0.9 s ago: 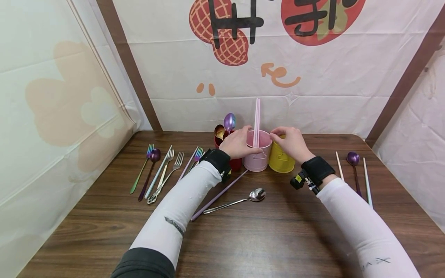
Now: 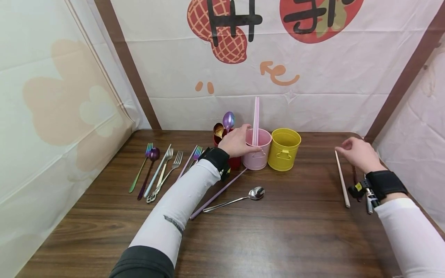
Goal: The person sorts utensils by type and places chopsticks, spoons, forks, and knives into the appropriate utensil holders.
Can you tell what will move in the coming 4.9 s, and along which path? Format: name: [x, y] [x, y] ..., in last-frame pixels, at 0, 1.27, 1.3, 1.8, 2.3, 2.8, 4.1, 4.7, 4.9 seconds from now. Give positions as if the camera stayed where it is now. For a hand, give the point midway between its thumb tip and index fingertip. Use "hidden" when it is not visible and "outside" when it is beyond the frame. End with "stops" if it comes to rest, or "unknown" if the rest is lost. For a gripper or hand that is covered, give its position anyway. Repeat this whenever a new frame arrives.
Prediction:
pale cream-pink chopstick: [341, 176] [341, 177] [342, 177] [336, 171] [332, 134] [324, 95] [281, 107] [262, 125] [258, 126]
right hand: [329, 147] [331, 181] [331, 181] [327, 177] [322, 143] [308, 112] [263, 126] [256, 134] [256, 134]

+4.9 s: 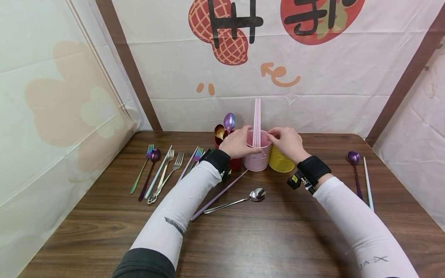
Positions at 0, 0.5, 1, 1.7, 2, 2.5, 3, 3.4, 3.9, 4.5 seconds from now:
dark purple spoon: [356, 175] [356, 175] [356, 175] [356, 175] [356, 175] [355, 172] [355, 174] [354, 173] [354, 160] [328, 119]
right hand: [257, 135] [266, 131] [307, 127] [347, 153] [347, 166] [347, 175] [344, 178] [343, 177] [343, 160] [320, 124]

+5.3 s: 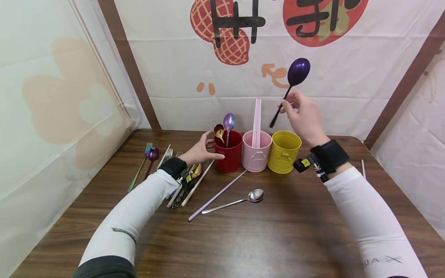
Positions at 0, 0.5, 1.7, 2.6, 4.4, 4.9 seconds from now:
dark purple spoon: [286, 94] [258, 104] [231, 132] [231, 129] stops
left hand: [207, 142] [213, 145] [214, 146] [211, 147] [250, 141] [252, 143]
right hand: [273, 101] [245, 110] [223, 140] [234, 137] unknown

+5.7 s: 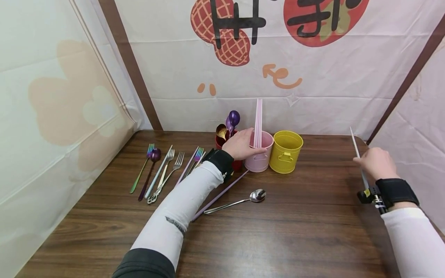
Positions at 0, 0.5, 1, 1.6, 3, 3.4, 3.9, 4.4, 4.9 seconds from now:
light blue chopstick: [359, 158] [336, 119] [327, 87] [305, 100] [257, 129] stops
lavender chopstick: [222, 194] [222, 194] [222, 194] [222, 194] [222, 194] [222, 194] [220, 197] [219, 196] [221, 183]
left hand: [252, 142] [252, 142] [251, 142] [252, 142] [250, 137] [239, 142] [212, 195] [210, 196] [211, 184]
right hand: [349, 163] [328, 121] [313, 94] [287, 106] [263, 133] [257, 137] [253, 140] stops

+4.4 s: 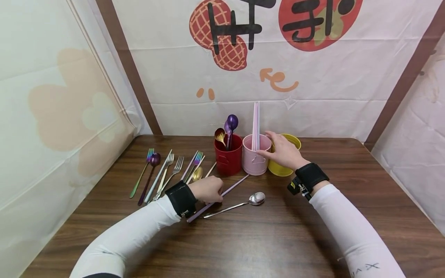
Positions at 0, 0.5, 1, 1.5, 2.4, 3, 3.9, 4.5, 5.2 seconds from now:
lavender chopstick: [219, 198] [221, 185] [230, 137] [230, 102] [246, 123] [250, 132] stops
left hand: [210, 198] [211, 186] [218, 146] [226, 111] [238, 131] [241, 139] [230, 171] [224, 201] [224, 206]

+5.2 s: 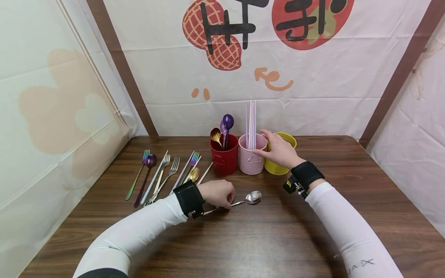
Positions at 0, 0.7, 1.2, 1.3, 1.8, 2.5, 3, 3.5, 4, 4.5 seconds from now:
silver spoon: [234, 205] [233, 201] [234, 191] [235, 185] [220, 153] [205, 117] [208, 129] [217, 138] [218, 139] [224, 140]
left hand: [220, 206] [221, 203] [224, 195] [223, 190] [210, 158] [199, 121] [200, 128] [207, 139] [207, 141] [204, 144]
right hand: [247, 141] [248, 140] [248, 140] [248, 140] [245, 135] [224, 140] stops

